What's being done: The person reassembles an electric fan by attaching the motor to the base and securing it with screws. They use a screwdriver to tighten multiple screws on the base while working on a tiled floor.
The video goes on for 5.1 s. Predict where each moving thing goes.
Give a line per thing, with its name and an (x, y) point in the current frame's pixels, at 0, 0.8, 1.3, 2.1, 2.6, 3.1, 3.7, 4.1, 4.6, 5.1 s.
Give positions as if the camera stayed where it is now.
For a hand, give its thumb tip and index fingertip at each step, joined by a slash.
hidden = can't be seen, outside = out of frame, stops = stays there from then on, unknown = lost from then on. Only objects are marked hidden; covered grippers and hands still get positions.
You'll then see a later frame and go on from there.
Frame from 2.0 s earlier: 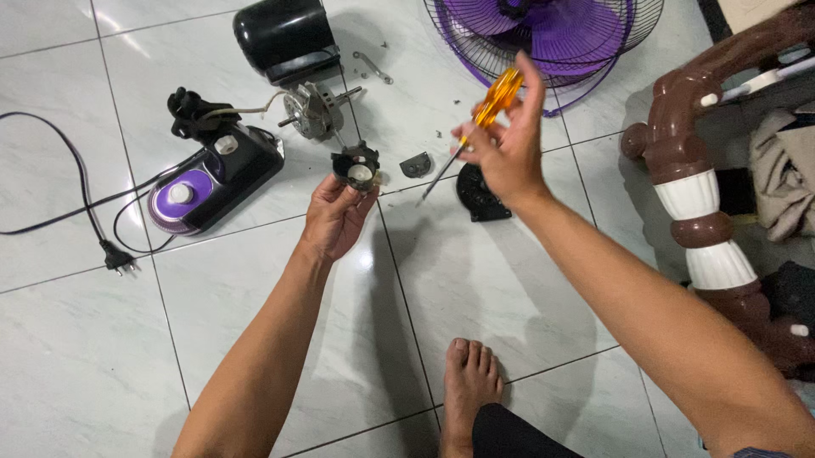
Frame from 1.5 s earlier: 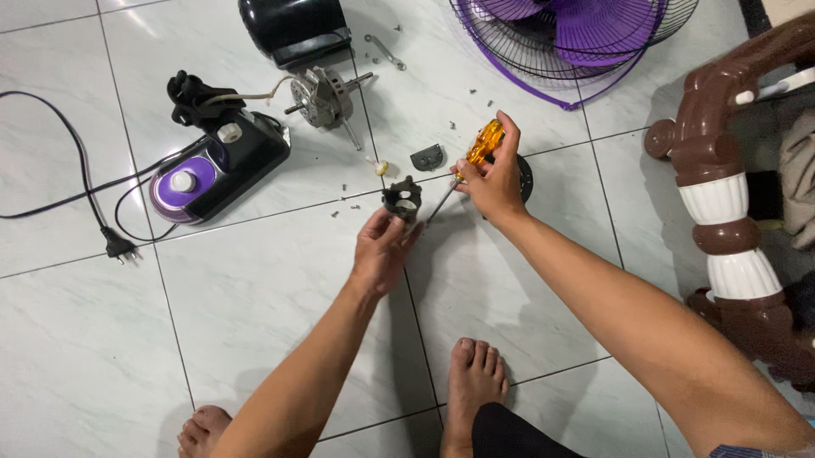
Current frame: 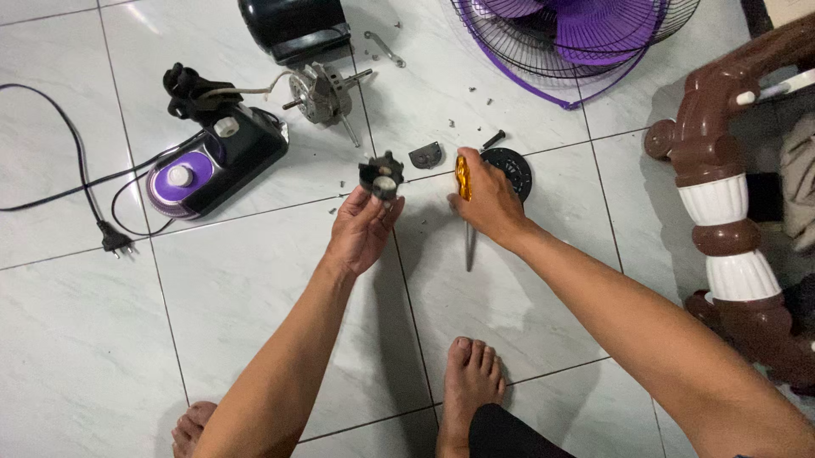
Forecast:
orange-handled screwdriver: (465, 197) (451, 207) stops
black plastic gearbox housing: (381, 177) (401, 187) (407, 185) (416, 178) (430, 153) (435, 153) (437, 175) (435, 178) (432, 178) (430, 186)
round white plastic gear: (383, 186) (403, 193) (408, 191) (416, 185) hidden hidden hidden hidden (434, 181) (433, 189)
small white plastic gear shaft: hidden hidden hidden hidden (407, 188) (402, 196) (417, 222) stops
left hand: (384, 195)/(385, 187) (395, 201)/(394, 184) (397, 199)/(396, 180) (400, 197)/(399, 177) (401, 197)/(399, 176) (397, 198)/(397, 179) (408, 227)/(405, 223) (409, 197)/(417, 200) (406, 187)/(419, 186) (413, 186)/(422, 187)
right hand: (449, 198)/(461, 151) (413, 186)/(406, 160) (409, 220)/(407, 183) (416, 209)/(415, 178) (431, 180)/(431, 157) (438, 178)/(441, 157) (438, 198)/(439, 179) (438, 205)/(438, 180) stops

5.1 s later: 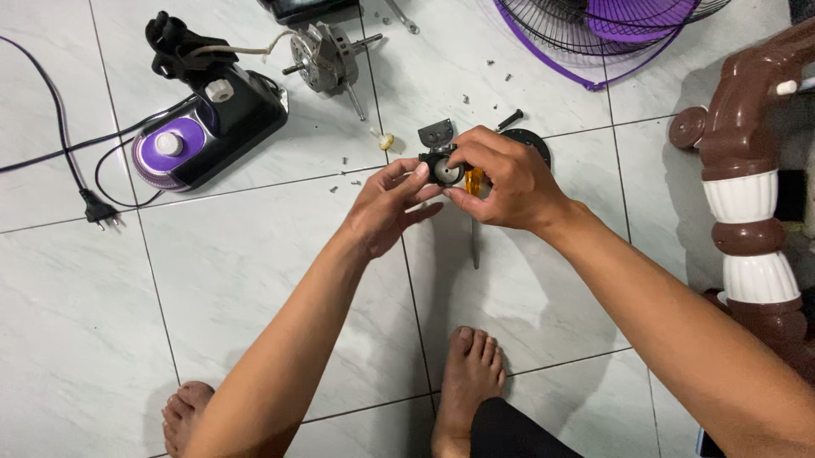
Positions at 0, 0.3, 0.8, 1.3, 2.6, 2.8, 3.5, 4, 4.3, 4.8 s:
black plastic gearbox housing: (443, 169) (427, 164) (424, 163) (456, 183) (437, 183) (447, 179) (447, 170) (440, 165) stops
round white plastic gear: (446, 172) (429, 166) (428, 163) hidden (496, 197) (497, 202) (487, 200) (471, 204) (463, 203) (453, 199)
left hand: (424, 167)/(433, 169) (408, 164)/(414, 163) (411, 168)/(412, 161) (444, 208)/(451, 179) (430, 184)/(426, 183) (445, 172)/(438, 182) (444, 169)/(426, 171) (466, 223)/(476, 195) (461, 222)/(467, 195) (447, 209)/(455, 179)
right hand: (449, 192)/(454, 163) (454, 197)/(457, 156) (477, 157)/(444, 165) (484, 153)/(452, 158) (484, 184)/(477, 178) (486, 190)/(478, 187) (515, 159)/(471, 182) (510, 159)/(454, 183) (497, 155)/(444, 183) (493, 160)/(451, 180)

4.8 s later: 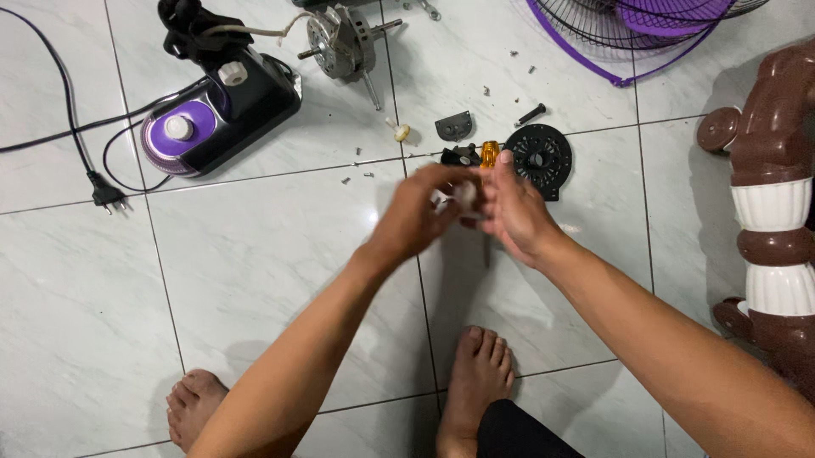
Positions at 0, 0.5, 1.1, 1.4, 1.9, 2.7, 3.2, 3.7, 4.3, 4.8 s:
round white plastic gear: (466, 195) (404, 177) (404, 183) (401, 178) (399, 179) (423, 180) (435, 185) (435, 186) (445, 200) (460, 203)
left hand: (460, 205)/(469, 174) (394, 187)/(411, 155) (392, 191)/(412, 161) (382, 185)/(410, 160) (386, 186)/(406, 163) (413, 190)/(426, 160) (434, 199)/(442, 168) (436, 201)/(442, 169) (437, 211)/(452, 179) (397, 169)/(400, 161)
right hand: (509, 155)/(464, 175) (451, 207)/(449, 198) (449, 206)/(455, 209) (461, 213)/(456, 206) (465, 207)/(458, 201) (456, 183)/(473, 141) (449, 186)/(456, 137) (448, 189)/(448, 144) (446, 232)/(437, 188) (455, 216)/(459, 187)

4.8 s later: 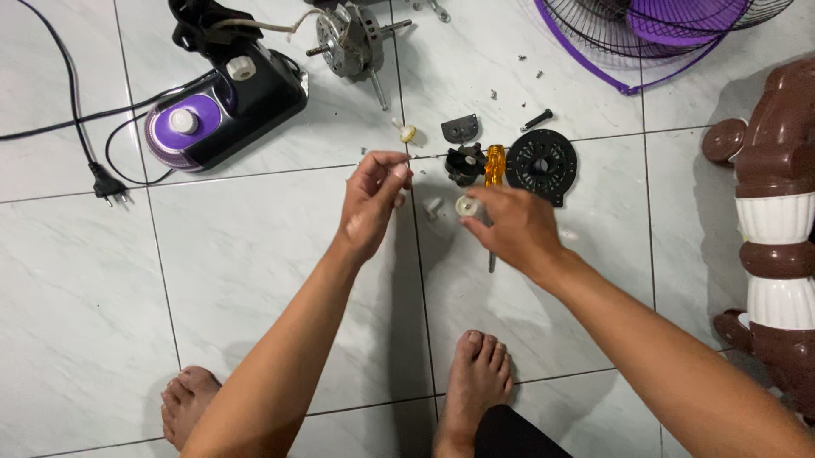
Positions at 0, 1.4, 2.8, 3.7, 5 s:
silver metal fan motor: (349, 41) (349, 41) (349, 41) (349, 41) (367, 57)
left hand: (404, 170)/(407, 162) (435, 203)/(434, 190) (267, 135)/(196, 85) (363, 120)/(339, 107) (376, 115)/(367, 90)
right hand: (461, 220)/(465, 190) (477, 160)/(469, 172) (406, 123)/(402, 112) (392, 113)/(424, 30) (382, 102)/(413, 46)

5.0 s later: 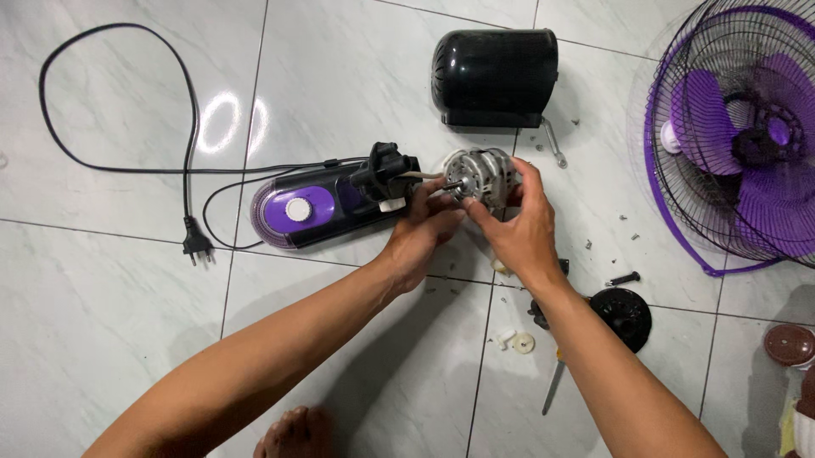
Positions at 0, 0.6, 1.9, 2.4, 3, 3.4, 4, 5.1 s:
silver metal fan motor: (481, 181) (480, 183) (480, 174) (493, 164) (494, 164) (474, 158) stops
left hand: (458, 213)/(448, 178) (465, 203)/(444, 178) (466, 225)/(445, 181) (454, 233)/(462, 174) (454, 235)/(462, 176) (453, 218)/(451, 177) (454, 233)/(454, 206) (381, 215)/(367, 168)
right hand: (468, 202)/(510, 159) (470, 219)/(512, 163) (473, 213)/(513, 151) (507, 189)/(516, 144) (509, 187)/(515, 144) (474, 188)/(500, 132) (469, 189)/(496, 128) (470, 192)/(507, 124)

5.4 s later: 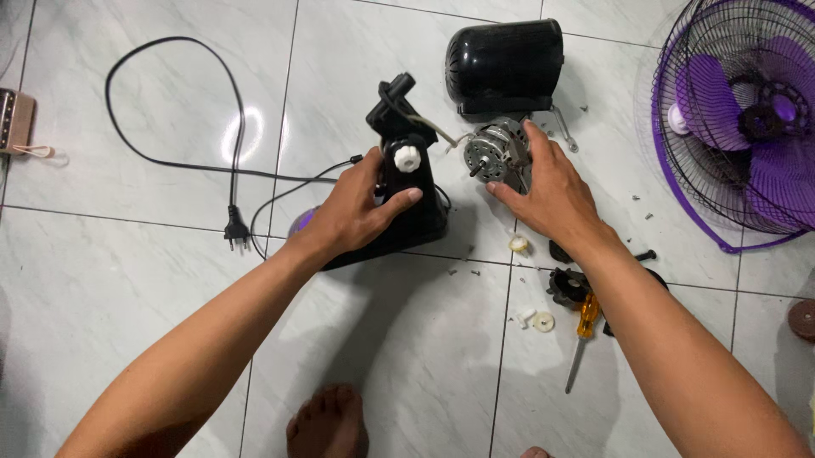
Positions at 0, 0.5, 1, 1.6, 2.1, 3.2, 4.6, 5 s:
orange-handled screwdriver: (585, 328) (585, 328) (585, 328) (585, 328) (585, 328) (585, 328) (577, 321) (609, 320)
black and purple fan base: (377, 219) (382, 226) (350, 186) (354, 155) (356, 167) (397, 217) (426, 224) (419, 221)
left hand: (419, 194)/(398, 166) (430, 195)/(408, 165) (413, 200)/(418, 153) (411, 190)/(431, 174) (417, 193)/(428, 167) (387, 146)/(416, 179) (412, 174)/(437, 184) (404, 167)/(432, 183)
right hand: (491, 190)/(532, 123) (470, 179)/(485, 169) (439, 216)/(449, 226) (458, 252)/(440, 240) (451, 245)/(440, 232) (459, 204)/(459, 195) (560, 311)/(588, 280) (595, 306)/(616, 266)

